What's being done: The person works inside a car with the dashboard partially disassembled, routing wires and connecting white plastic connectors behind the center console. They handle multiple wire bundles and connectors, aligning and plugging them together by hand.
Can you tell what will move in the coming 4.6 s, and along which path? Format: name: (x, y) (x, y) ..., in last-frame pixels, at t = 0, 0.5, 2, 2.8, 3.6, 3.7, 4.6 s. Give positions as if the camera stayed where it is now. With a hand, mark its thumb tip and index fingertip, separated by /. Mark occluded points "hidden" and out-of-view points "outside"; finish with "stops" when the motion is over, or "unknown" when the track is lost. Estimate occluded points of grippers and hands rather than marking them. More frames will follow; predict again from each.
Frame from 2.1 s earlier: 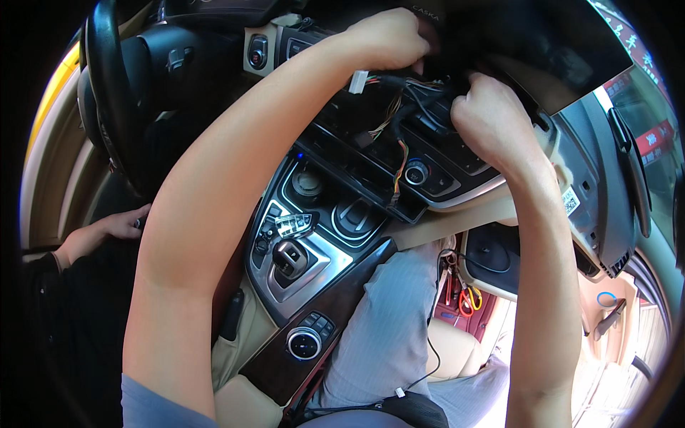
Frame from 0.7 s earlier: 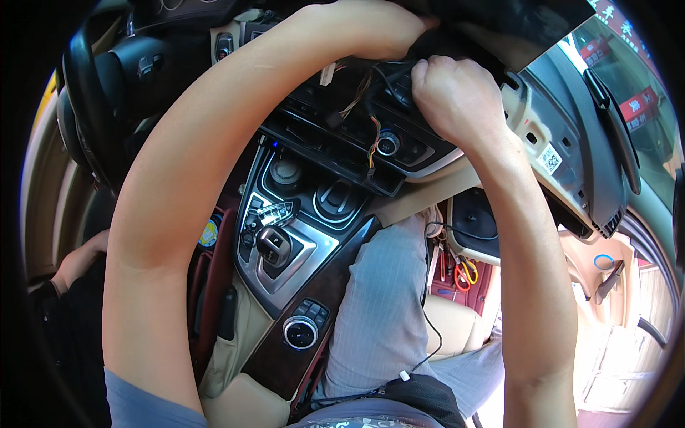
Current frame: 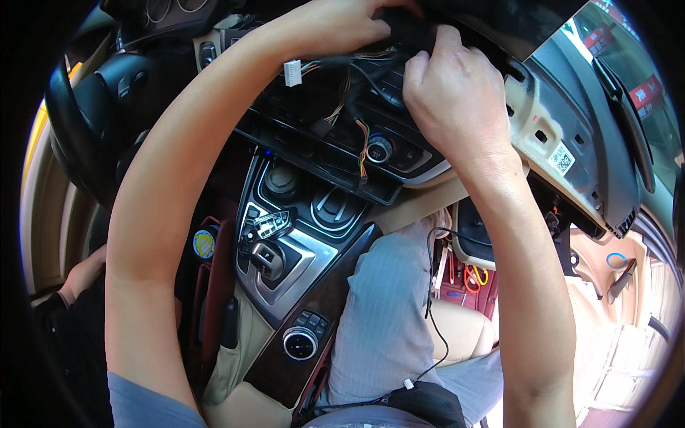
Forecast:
black wiring harness with white connector: (345, 64) (344, 64) (341, 67) (345, 63) (341, 64) (342, 69) (336, 93)
left hand: (386, 23)/(418, 11) (382, 30)/(414, 23) (389, 20)/(383, 44) (378, 26)/(398, 33) (376, 26)/(378, 28) (381, 26)/(386, 26) (403, 46)/(402, 42)
right hand: (429, 59)/(434, 57) (437, 53)/(436, 28) (449, 65)/(440, 31) (433, 74)/(428, 85) (434, 79)/(427, 85) (436, 81)/(426, 84) (421, 79)/(420, 86)

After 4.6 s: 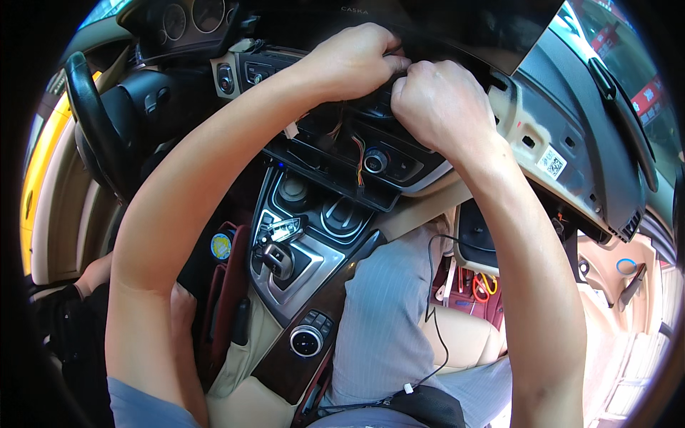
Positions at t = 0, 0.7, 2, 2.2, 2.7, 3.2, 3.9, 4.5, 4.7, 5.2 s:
black wiring harness with white connector: (340, 110) (343, 115) (345, 123) (348, 126) (360, 103) (351, 118) (330, 131) (329, 124) stops
left hand: (399, 65)/(399, 60) (404, 54)/(399, 37) (385, 53)/(386, 60) (387, 54)/(387, 64) (372, 40)/(382, 39) (413, 53)/(406, 41) (393, 52)/(386, 47) (388, 62)/(389, 54) (385, 63)/(386, 56) (381, 65)/(381, 60)
right hand: (415, 94)/(417, 101) (410, 81)/(418, 89) (421, 54)/(428, 73) (411, 42)/(425, 71) (419, 50)/(417, 66) (418, 120)/(418, 91) (426, 125)/(432, 98) (405, 84)/(423, 64) (415, 81)/(427, 77) (408, 89)/(420, 88)

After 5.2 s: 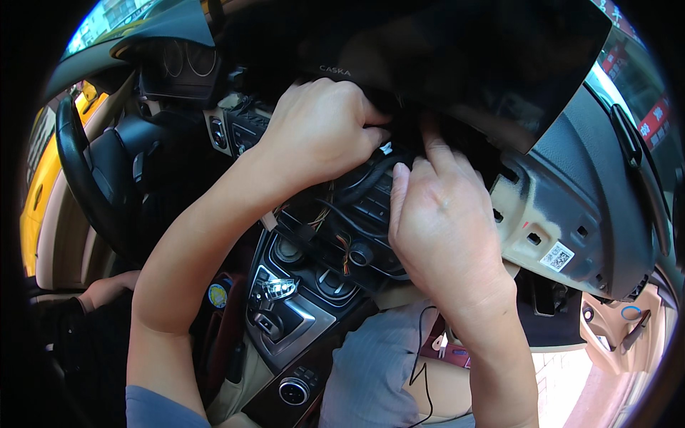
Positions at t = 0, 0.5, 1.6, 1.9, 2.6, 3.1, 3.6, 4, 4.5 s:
left hand: (377, 131)/(378, 122) (371, 130)/(373, 120) (391, 133)/(387, 122) (393, 124)/(391, 112) (384, 121)/(382, 111) (379, 123)/(380, 109) (422, 135)/(432, 127) (424, 140)/(464, 133) (415, 128)/(450, 109)
right hand: (401, 172)/(418, 165) (396, 173)/(416, 163) (408, 169)/(423, 151) (403, 178)/(413, 162) (414, 171)/(427, 164) (403, 170)/(424, 174) (402, 185)/(409, 186) (392, 168)/(422, 170) (404, 175)/(427, 172)

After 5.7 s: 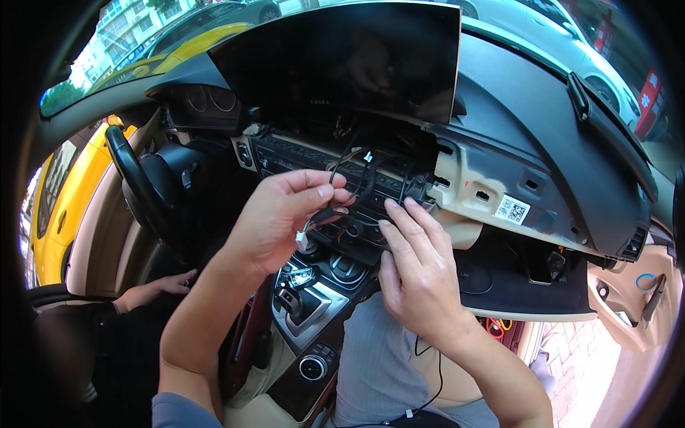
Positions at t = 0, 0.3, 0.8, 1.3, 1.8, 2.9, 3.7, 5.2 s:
black wiring harness with white connector: (337, 209) (369, 230) (362, 229) (375, 222) (371, 235) (364, 240) (366, 238) (381, 237)
left hand: (332, 184)/(342, 179) (352, 205)/(361, 197) (340, 202)/(352, 194) (348, 236)/(369, 223) (363, 244)/(373, 211) (369, 278)/(323, 223) (356, 274)/(341, 224) (374, 261)/(377, 234)
right hand: (393, 257)/(389, 222) (407, 244)/(416, 221) (396, 225)/(384, 234) (425, 210)/(407, 213) (410, 256)/(402, 254) (371, 246)/(369, 244) (373, 247)/(369, 252) (375, 254)/(379, 259)

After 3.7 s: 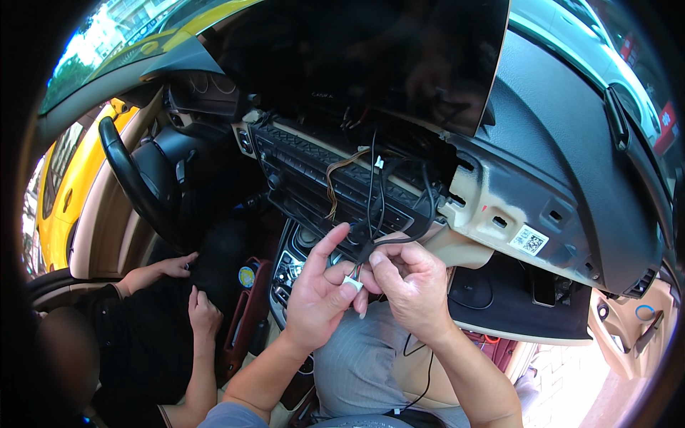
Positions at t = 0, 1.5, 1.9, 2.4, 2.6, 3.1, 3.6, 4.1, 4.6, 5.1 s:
black wiring harness with white connector: (367, 248) (383, 250) (376, 246) (368, 245) (364, 248) (355, 244) (360, 247) stops
left hand: (353, 288)/(342, 228) (373, 272)/(378, 248) (367, 262)/(367, 248) (344, 237)/(346, 247) (343, 244)/(343, 255) (371, 333)/(372, 333) (341, 256)/(348, 239) (348, 265)/(355, 247) (356, 257)/(354, 244) (338, 233)/(339, 253)
right hand: (373, 259)/(369, 263) (375, 267)/(379, 274) (389, 243)/(385, 253) (375, 233)/(366, 244) (381, 233)/(366, 242) (352, 232)/(347, 234) (358, 257)/(375, 226) (376, 275)/(386, 246) (398, 263)/(396, 246) (369, 232)/(363, 241)

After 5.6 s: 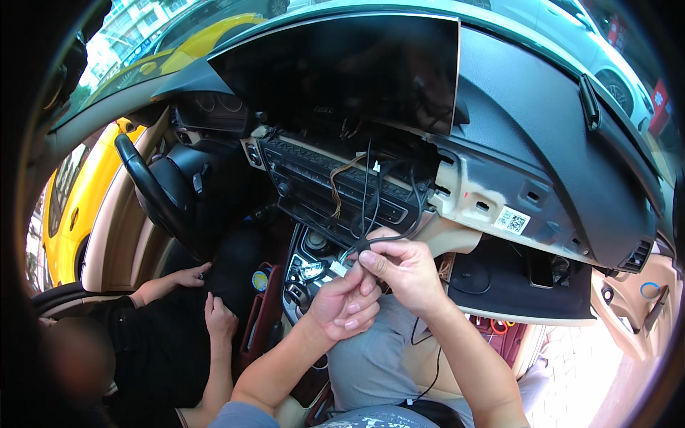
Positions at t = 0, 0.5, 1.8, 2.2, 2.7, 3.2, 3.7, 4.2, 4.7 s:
left hand: (352, 266)/(359, 286) (366, 253)/(369, 242) (355, 242)/(359, 240) (361, 244)/(363, 242) (345, 239)/(347, 233) (353, 267)/(344, 237) (347, 262)/(334, 232) stops
right hand: (362, 258)/(356, 258) (383, 258)/(380, 264) (455, 336)/(456, 342) (409, 296)/(410, 276) (388, 241)/(379, 238) (374, 253)/(373, 228) (373, 245)/(380, 216) (373, 248)/(382, 222) (370, 250)/(383, 219)

